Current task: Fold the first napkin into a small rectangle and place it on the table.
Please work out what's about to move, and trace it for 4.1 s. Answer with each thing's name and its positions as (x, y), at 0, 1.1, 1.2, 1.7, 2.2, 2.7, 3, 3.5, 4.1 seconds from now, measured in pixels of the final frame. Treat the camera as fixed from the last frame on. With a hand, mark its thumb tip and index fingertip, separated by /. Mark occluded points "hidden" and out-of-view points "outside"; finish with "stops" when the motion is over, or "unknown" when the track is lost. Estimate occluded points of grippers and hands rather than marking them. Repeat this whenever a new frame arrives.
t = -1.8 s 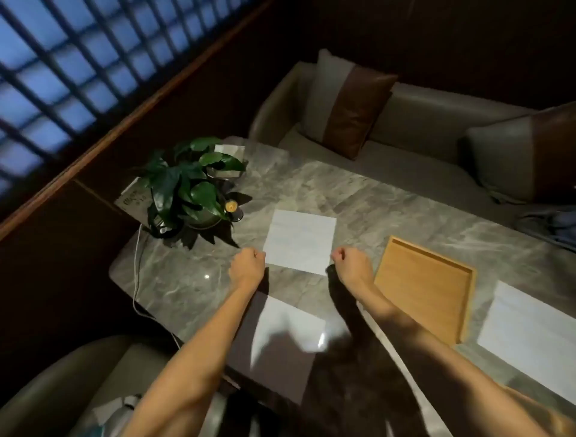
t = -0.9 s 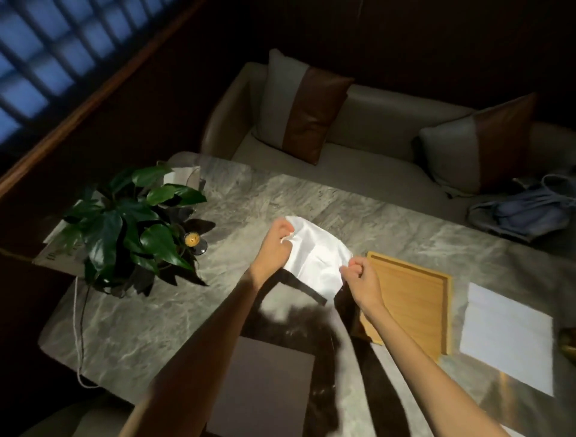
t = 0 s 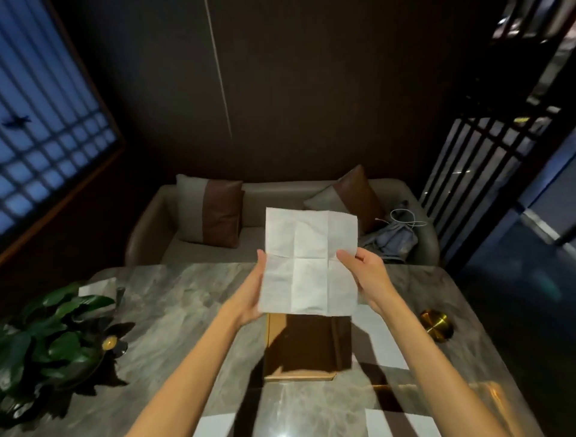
white paper napkin: (309, 261) (306, 258) (304, 261) (300, 250) (307, 236) (301, 245) (300, 246) (308, 253) (308, 243)
left hand: (267, 248)/(297, 256) (257, 249)/(268, 241) (257, 248)/(269, 246) (252, 237)/(267, 235) (296, 235)/(299, 246) (286, 230)/(294, 237) (287, 227)/(297, 234) (283, 223)/(294, 216) (290, 234)/(287, 216)
right hand: (337, 252)/(333, 252) (343, 255)/(332, 248) (352, 255)/(335, 253) (338, 228)/(329, 223) (302, 202)/(300, 173) (315, 229)/(308, 231) (317, 230)/(311, 232) (327, 222)/(319, 215) (330, 203)/(315, 208)

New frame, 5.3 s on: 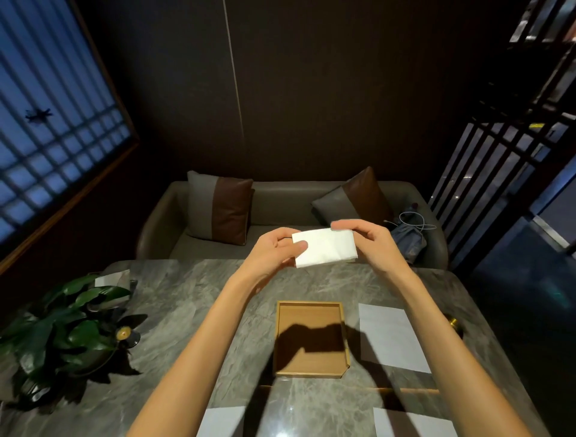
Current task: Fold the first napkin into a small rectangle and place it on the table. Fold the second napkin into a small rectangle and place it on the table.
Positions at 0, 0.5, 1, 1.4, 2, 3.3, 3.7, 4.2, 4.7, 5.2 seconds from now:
white paper napkin: (325, 247) (317, 268) (317, 397) (310, 414) (309, 411) (301, 412) (301, 412) hidden hidden hidden
white paper napkin: (222, 423) (222, 423) (222, 423) (222, 423) (222, 423) (201, 420) (194, 281) (278, 204) (350, 200) (365, 182)
left hand: (306, 242)/(306, 235) (293, 264)/(295, 258) (307, 399)/(307, 400) (301, 420)/(295, 415) (303, 424)/(305, 398) (179, 400)/(184, 397) (181, 250)/(198, 235) (202, 148)/(232, 148) (314, 169)/(304, 131) (310, 141)/(312, 132)
right hand: (345, 228)/(333, 224) (342, 267)/(340, 256) (325, 399)/(323, 392) (325, 414)/(327, 405) (322, 425)/(319, 395) (238, 427)/(243, 423) (240, 261)/(227, 265) (315, 175)/(306, 181) (403, 156)/(417, 124) (420, 148)/(423, 129)

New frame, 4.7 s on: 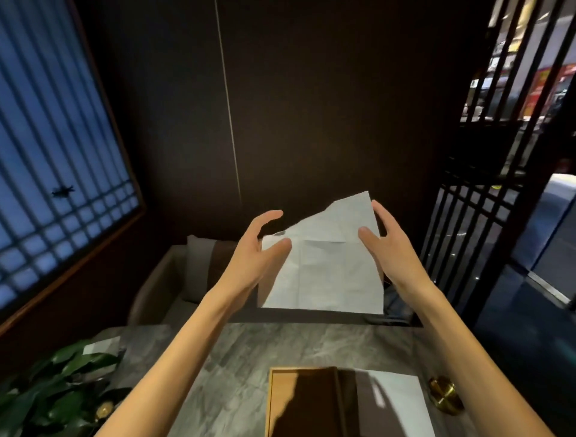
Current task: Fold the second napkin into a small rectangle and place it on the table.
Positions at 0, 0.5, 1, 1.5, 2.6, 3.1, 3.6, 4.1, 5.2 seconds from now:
white paper napkin: (322, 261) (333, 246) (324, 239) (315, 254) (314, 243) (319, 231) (317, 227) (319, 217) (315, 231)
left hand: (291, 236)/(282, 208) (287, 215)/(288, 209) (277, 212)/(277, 210) (313, 224)/(318, 232) (294, 212)/(291, 210) (300, 223)/(294, 207) (299, 216)/(300, 212) (298, 231)/(302, 222) (310, 243)/(300, 202)
right hand: (360, 225)/(370, 200) (372, 219)/(371, 206) (368, 211)/(368, 208) (319, 192)/(331, 157) (336, 212)/(334, 208) (334, 231)/(335, 208) (341, 217)/(336, 211) (334, 206)/(334, 211) (325, 237)/(329, 202)

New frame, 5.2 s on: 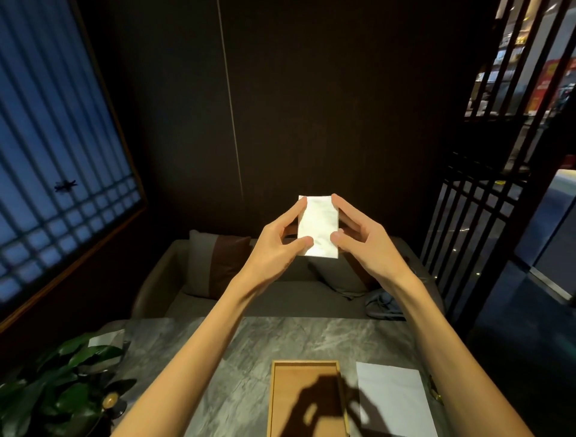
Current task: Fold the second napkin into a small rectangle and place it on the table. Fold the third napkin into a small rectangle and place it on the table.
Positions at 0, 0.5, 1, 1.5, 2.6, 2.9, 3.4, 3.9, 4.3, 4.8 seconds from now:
white paper napkin: (319, 226) (309, 315) outside outside outside stops
white paper napkin: hidden outside outside outside outside outside (301, 300) (316, 242) (317, 229) (302, 227)
left hand: (313, 238)/(303, 197) (300, 330)/(297, 299) outside outside outside outside (282, 255)/(286, 251) (279, 216)/(284, 214) (279, 209)/(281, 204) (264, 215)/(266, 199)
right hand: (329, 233)/(332, 198) (321, 328)/(314, 303) outside outside outside outside (319, 289)/(311, 294) (343, 206)/(342, 220) (351, 204)/(353, 187) (345, 208)/(340, 198)

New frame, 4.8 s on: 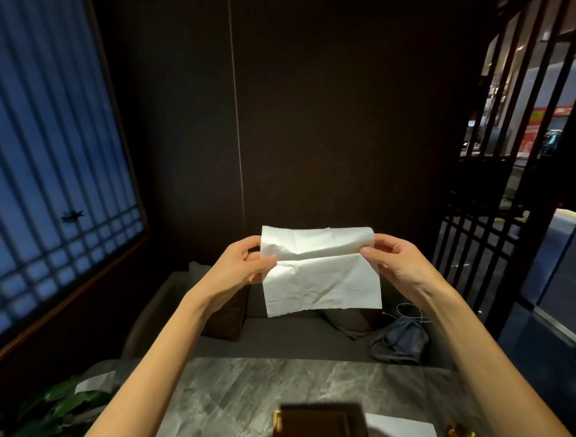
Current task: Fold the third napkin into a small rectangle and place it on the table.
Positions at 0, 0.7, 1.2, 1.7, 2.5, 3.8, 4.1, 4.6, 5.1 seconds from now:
white paper napkin: (320, 269) (312, 248) (311, 274) (332, 350) (322, 346) (320, 347) (321, 353) (311, 343) (310, 391)
left hand: (281, 256)/(282, 239) (249, 230)/(263, 225) (246, 255)/(267, 256) (315, 333)/(318, 334) (299, 329)/(308, 324) (303, 344)/(296, 317) (292, 337)/(299, 331) (293, 347)/(293, 339) (296, 374)/(301, 381)
right hand: (360, 250)/(355, 240) (364, 226)/(355, 228) (355, 245)/(347, 241) (328, 292)/(321, 272) (332, 322)/(334, 301) (328, 336)/(326, 324) (333, 341)/(325, 333) (335, 324)/(326, 312) (317, 372)/(312, 362)

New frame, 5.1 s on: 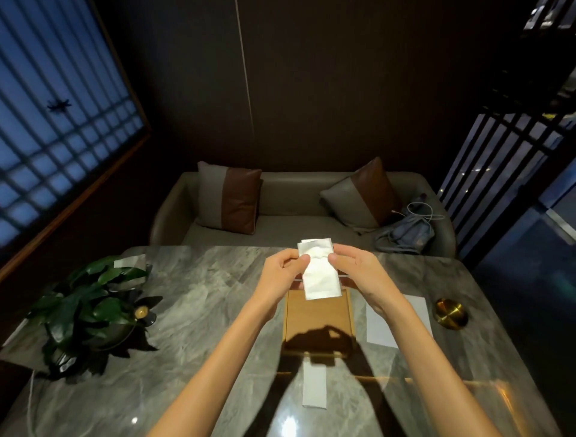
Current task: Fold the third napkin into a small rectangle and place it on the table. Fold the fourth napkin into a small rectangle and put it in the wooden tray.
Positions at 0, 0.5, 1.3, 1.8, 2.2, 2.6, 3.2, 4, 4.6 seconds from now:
white paper napkin: (319, 268) (318, 375) (315, 385) (313, 385) (313, 385) (313, 385) (313, 385) hidden hidden
white paper napkin: (396, 323) (396, 323) (396, 323) (396, 323) (396, 323) (399, 320) (413, 269) (423, 221) (430, 238)
left hand: (306, 254)/(310, 260) (306, 373)/(309, 374) (305, 380)/(304, 381) (296, 370)/(292, 378) (367, 326)/(369, 329) (375, 331)/(366, 327) (394, 261)/(406, 260) (405, 210)/(365, 173) (395, 219)/(397, 197)
right hand: (326, 253)/(322, 245) (331, 382)/(325, 381) (330, 389)/(323, 388) (336, 387)/(338, 376) (419, 345)/(413, 347) (422, 343)/(425, 344) (426, 272)/(426, 260) (461, 198)/(477, 184) (472, 209)/(463, 200)

